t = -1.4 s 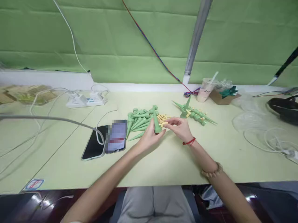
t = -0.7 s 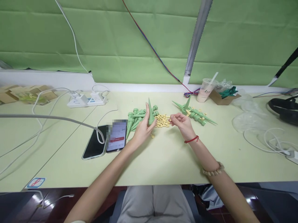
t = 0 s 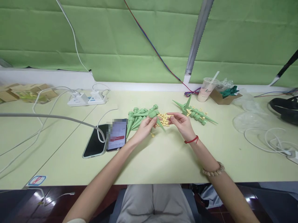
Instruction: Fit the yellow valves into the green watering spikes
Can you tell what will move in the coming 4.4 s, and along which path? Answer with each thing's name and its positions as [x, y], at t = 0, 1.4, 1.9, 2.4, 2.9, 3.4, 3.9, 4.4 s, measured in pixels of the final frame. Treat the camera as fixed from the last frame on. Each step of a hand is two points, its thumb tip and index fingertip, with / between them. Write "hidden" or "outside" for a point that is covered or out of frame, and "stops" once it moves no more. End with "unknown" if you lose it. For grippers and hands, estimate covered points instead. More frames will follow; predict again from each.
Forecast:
green watering spike: [156, 118] [159, 118] [161, 120] stops
small yellow valve: [169, 118] [164, 121] [165, 122] [163, 122] [163, 122] [165, 125] [163, 124] [163, 124]
left hand: [159, 118]/[160, 122] [165, 127]/[157, 128] [164, 123]/[162, 128] [163, 122]/[159, 128] [162, 122]/[159, 126] [164, 127]/[162, 129] [163, 126]/[160, 131] [163, 126]/[162, 128]
right hand: [170, 117]/[167, 114] [165, 122]/[165, 121] [167, 120]/[165, 125] [164, 124]/[163, 127] [162, 123]/[164, 126] [166, 117]/[167, 130] [165, 122]/[165, 132] [164, 120]/[164, 132]

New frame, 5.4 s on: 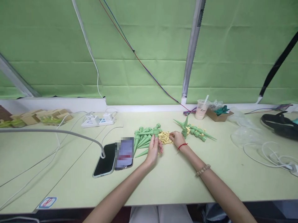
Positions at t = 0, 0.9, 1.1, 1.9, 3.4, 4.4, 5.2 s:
green watering spike: [156, 133] [157, 134] [160, 135] [167, 138] [163, 138] [191, 111] [191, 119]
small yellow valve: [169, 135] [167, 135] [165, 135] [171, 141] [166, 143] hidden hidden
left hand: [160, 137]/[158, 140] [161, 137]/[159, 141] [162, 139]/[161, 143] [165, 142]/[167, 144] [163, 142]/[162, 135] [192, 133]/[184, 118] [191, 131]/[190, 124]
right hand: [170, 136]/[169, 135] [168, 136]/[168, 134] [166, 137]/[165, 134] [171, 135]/[175, 148] [166, 134]/[169, 145] [192, 105]/[194, 101] [189, 122]/[188, 118]

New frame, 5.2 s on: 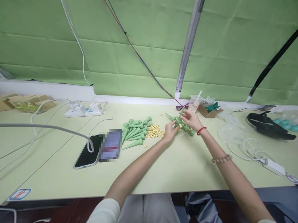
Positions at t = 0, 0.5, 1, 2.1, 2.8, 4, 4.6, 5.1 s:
green watering spike: [181, 115] [178, 115] [178, 115] [162, 118] [151, 125] [163, 131] [195, 137] [196, 138]
green watering spike: [178, 121] [176, 122] [176, 122] [163, 131] [145, 145] [153, 125] [167, 124] [172, 125]
green watering spike: [176, 126] [175, 128] [175, 128] [181, 135] stops
left hand: [180, 127]/[180, 119] [161, 118]/[163, 109] [161, 116]/[163, 116] [163, 121]/[165, 121] [148, 131]/[152, 131] [157, 122]/[156, 122] [170, 120]/[164, 118] [179, 127]/[173, 118]
right hand: [179, 117]/[179, 114] [186, 113]/[187, 109] [193, 113]/[195, 110] [178, 135]/[181, 134] [166, 120]/[166, 119] [166, 133]/[168, 138] [192, 130]/[186, 135] [193, 139]/[202, 146]

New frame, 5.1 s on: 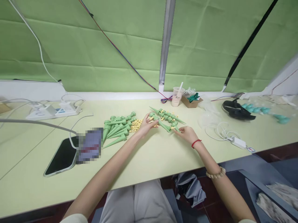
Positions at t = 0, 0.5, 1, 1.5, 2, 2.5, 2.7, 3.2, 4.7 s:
green watering spike: [176, 129] [174, 130] [173, 128] [177, 125] [175, 112] [167, 102] [163, 99] [160, 100] [160, 110]
green watering spike: [153, 119] [151, 127] [153, 129] [153, 124] [153, 118] [154, 111] [156, 113] [157, 114] [158, 119]
left hand: [159, 121]/[154, 112] [154, 133]/[146, 116] [159, 128]/[153, 123] [156, 117]/[152, 115] [153, 121]/[155, 116] [156, 113]/[155, 109] [157, 110]/[157, 107] [161, 113]/[160, 111] [162, 121]/[162, 113]
right hand: [174, 130]/[182, 135] [173, 133]/[176, 136] [173, 131]/[174, 131] [176, 126]/[175, 127] [173, 113]/[175, 115] [170, 103]/[172, 105] [167, 97]/[170, 104] [161, 96]/[167, 96] [159, 107]/[160, 108]

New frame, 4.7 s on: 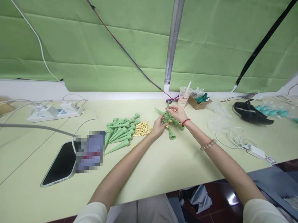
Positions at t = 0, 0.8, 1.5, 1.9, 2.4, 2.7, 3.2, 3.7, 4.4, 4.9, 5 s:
green watering spike: [171, 133] [171, 133] [172, 134] [145, 136] [136, 137] [141, 137] [144, 136] [145, 138] [157, 137] [177, 95] [173, 98]
small yellow valve: hidden [193, 120] [199, 130] [163, 132] [147, 136] [149, 138] [150, 135] [150, 136] [162, 132] [171, 94] [167, 101]
left hand: [169, 124]/[168, 115] [166, 125]/[165, 112] [172, 128]/[175, 124] [151, 142]/[150, 135] [143, 144]/[139, 135] [144, 146]/[143, 140] [146, 143]/[146, 137] [147, 145]/[149, 139] [155, 142]/[157, 146] [169, 122]/[163, 111] [168, 122]/[166, 116]
right hand: [166, 109]/[166, 109] [195, 119]/[193, 114] [202, 128]/[196, 126] [162, 138]/[160, 131] [146, 139]/[142, 138] [145, 141]/[145, 139] [147, 139]/[148, 143] [147, 140]/[152, 145] [156, 142]/[157, 131] [172, 93]/[174, 91] [167, 98]/[169, 97]

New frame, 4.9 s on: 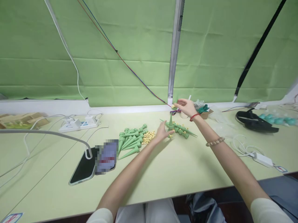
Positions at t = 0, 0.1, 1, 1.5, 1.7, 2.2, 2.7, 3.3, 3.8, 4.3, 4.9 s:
green watering spike: [178, 106] [176, 109] [173, 112] stops
green watering spike: [130, 152] [130, 152] [130, 152] [130, 152] [130, 152] [133, 153] [133, 134] [132, 134] [144, 140] [145, 138] [140, 136]
small yellow valve: [174, 106] [171, 112] [170, 115] stops
small yellow valve: hidden hidden hidden hidden hidden [156, 138] [150, 139] [153, 135] [154, 133] [159, 129] [149, 135]
left hand: [173, 130]/[168, 120] [173, 130]/[171, 125] [173, 128]/[175, 127] [172, 130]/[171, 122] [169, 131]/[167, 123] [132, 155]/[133, 148] [134, 137]/[135, 133] [135, 130]/[137, 131] [147, 137]/[143, 135] [144, 135]/[145, 133] [143, 134]/[139, 144]
right hand: [174, 105]/[176, 103] [170, 109]/[173, 108] [171, 114]/[175, 116] [177, 110]/[184, 103] [178, 115]/[187, 106] [155, 141]/[154, 135] [150, 141]/[150, 140] [153, 135]/[153, 133] [153, 134]/[154, 132] [157, 130]/[158, 127] [150, 135]/[149, 134]

